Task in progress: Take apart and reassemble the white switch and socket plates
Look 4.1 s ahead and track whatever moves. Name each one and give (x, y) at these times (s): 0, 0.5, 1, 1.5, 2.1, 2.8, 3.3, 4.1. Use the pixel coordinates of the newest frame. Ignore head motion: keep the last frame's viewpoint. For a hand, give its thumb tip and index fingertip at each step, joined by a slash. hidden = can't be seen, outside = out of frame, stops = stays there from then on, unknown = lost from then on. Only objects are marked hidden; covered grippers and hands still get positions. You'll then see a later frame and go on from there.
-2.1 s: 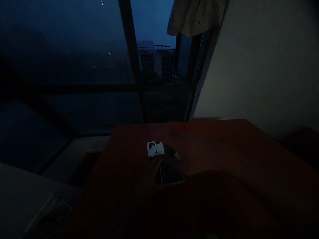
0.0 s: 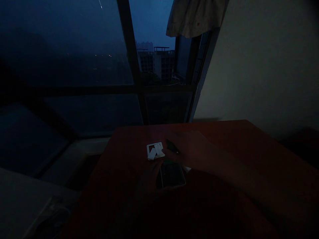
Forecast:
green-handled screwdriver: (171, 149) (171, 154) (170, 160) (169, 159) (179, 152) (205, 179) (202, 180) (201, 180)
left hand: (170, 187)/(164, 160) (171, 187)/(165, 162) (170, 187)/(165, 163) (170, 187)/(165, 162) (171, 188)/(165, 160) (163, 174)/(164, 177) (169, 173)/(164, 176) (163, 171)/(163, 175)
right hand: (167, 150)/(170, 145) (174, 160)/(164, 150) (172, 168)/(160, 157) (173, 166)/(161, 154) (185, 153)/(180, 149) (219, 175)/(217, 173) (217, 177)/(214, 175) (216, 176)/(214, 175)

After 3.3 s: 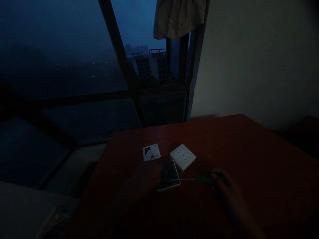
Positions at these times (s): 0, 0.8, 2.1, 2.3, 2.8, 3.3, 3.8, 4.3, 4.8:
green-handled screwdriver: (199, 179) (199, 179) (202, 173) (200, 171) (191, 170) (191, 170) (191, 169) (191, 171) (177, 171)
dark square switch module: (168, 175) (168, 175) (168, 175) (168, 175) (169, 174) (168, 174) (169, 173) (168, 175) (147, 177)
left hand: (166, 175)/(161, 178) (160, 173)/(160, 177) (127, 179)/(128, 175) (138, 180)/(139, 175) (164, 180)/(163, 163) (137, 163)/(142, 164) (167, 185)/(169, 162) (168, 188)/(168, 163) (146, 185)/(144, 167)
right hand: (213, 174)/(211, 173) (212, 174)/(211, 173) (216, 175)/(214, 174) (212, 175)/(206, 171) (196, 179)/(193, 170) (196, 178)/(194, 171) (196, 179)/(193, 170) (194, 180)/(191, 171) (180, 179)/(176, 173)

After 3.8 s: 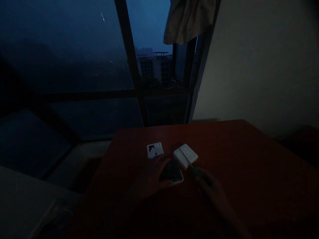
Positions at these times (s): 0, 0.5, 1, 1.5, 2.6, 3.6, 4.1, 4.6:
green-handled screwdriver: (193, 168) (193, 169) (178, 169) (186, 163) (179, 167) (178, 164) stops
dark square switch module: (171, 171) (170, 172) (150, 173) (156, 174) (160, 170) stops
off-white switch back box: (171, 173) (173, 175) (169, 175) (174, 169) hidden (122, 143) stops
white switch rocker: (152, 153) (152, 153) (152, 153) (152, 153) (152, 153) (152, 153) (153, 152) (155, 169)
left hand: (170, 182)/(172, 160) (170, 184)/(171, 160) (148, 180)/(147, 163) (157, 183)/(157, 162) unknown
right hand: (197, 177)/(195, 169) (195, 178)/(193, 170) (182, 177)/(177, 171) (187, 172)/(183, 166) (181, 174)/(178, 167) (180, 170)/(177, 161) (181, 171)/(178, 160) (176, 169)/(175, 163)

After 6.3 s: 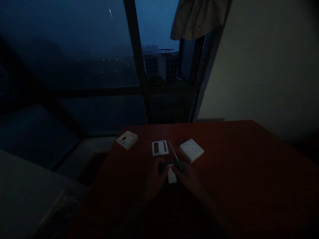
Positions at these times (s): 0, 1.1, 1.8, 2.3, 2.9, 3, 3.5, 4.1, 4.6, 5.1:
green-handled screwdriver: (179, 163) (179, 162) (182, 161) (185, 160) (179, 160) (179, 161) (179, 160) (178, 160) (177, 161) (180, 159)
white switch rocker: (171, 174) (170, 170) (172, 169) (174, 167) (174, 171) (175, 172) (174, 172) (174, 171) stops
white switch rocker: (161, 147) (161, 147) (161, 164) (166, 168) (167, 172) (167, 172) (167, 173) (167, 171) stops
left hand: (167, 166)/(165, 164) (165, 146)/(162, 145) (161, 159)/(161, 156) (164, 163)/(162, 156) (166, 167)/(166, 162) (166, 167)/(165, 161) (167, 166)/(166, 164) (168, 169)/(166, 161) (169, 169)/(167, 160) (165, 169)/(165, 159)
right hand: (172, 166)/(173, 170) (173, 166)/(174, 169) (176, 163)/(177, 165) (178, 163)/(179, 166) (171, 165)/(176, 164) (171, 165)/(176, 164) (171, 164)/(176, 165) (171, 167)/(173, 163) (171, 168)/(172, 162) (178, 163)/(177, 162)

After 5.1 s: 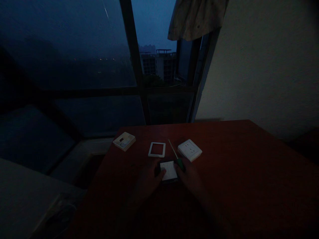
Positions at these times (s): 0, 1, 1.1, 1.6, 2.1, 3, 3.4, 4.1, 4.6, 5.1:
green-handled screwdriver: (178, 160) (185, 166) stops
dark square switch module: (169, 172) (169, 171) (169, 171) (169, 171) (169, 171) (171, 173) (171, 173) (171, 172) (171, 172) (156, 165)
white switch rocker: (172, 170) (172, 170) (172, 170) (172, 170) (172, 170) (174, 172) (174, 171) (174, 171) (175, 171) (159, 164)
white switch rocker: (164, 171) (165, 171) (165, 171) (165, 171) (165, 171) (168, 173) (168, 173) (168, 173) (169, 173) (153, 167)
white square switch frame: (157, 149) (161, 147) (164, 149) (171, 170) (171, 171) (171, 172) (171, 172) (171, 172) (172, 172) (156, 165)
left hand: (164, 170)/(163, 161) (163, 155)/(162, 140) (164, 156)/(163, 141) (170, 184)/(170, 159) (172, 186)/(172, 159) (171, 187)/(173, 161) (172, 188)/(174, 161) (171, 186)/(173, 162) (172, 187)/(176, 161) (158, 176)/(157, 153)
right hand: (177, 164)/(175, 163) (185, 172)/(183, 168) stops

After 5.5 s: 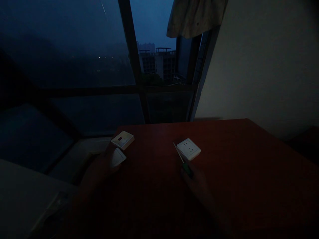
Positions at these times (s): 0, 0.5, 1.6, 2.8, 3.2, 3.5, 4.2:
green-handled screwdriver: (185, 165) (194, 159) (198, 190) (202, 197) (199, 198) (197, 187) (199, 184)
white power socket: (188, 149) (188, 150) (173, 164) (173, 164) (174, 164) (175, 168) (175, 168)
white square socket frame: (188, 149) (188, 149) (173, 164) (173, 163) (174, 163) (173, 162) (159, 148)
left hand: (119, 162)/(115, 146) (122, 161)/(118, 146) (174, 176)/(173, 155) (175, 175)/(175, 156) (176, 177)/(176, 156) (175, 174)/(174, 154) (159, 154)/(161, 145)
right hand: (184, 170)/(182, 165) (191, 164)/(190, 161) (203, 200)/(200, 187) (205, 206)/(199, 194) (205, 205)/(200, 198) (202, 192)/(197, 186) (202, 189)/(198, 183)

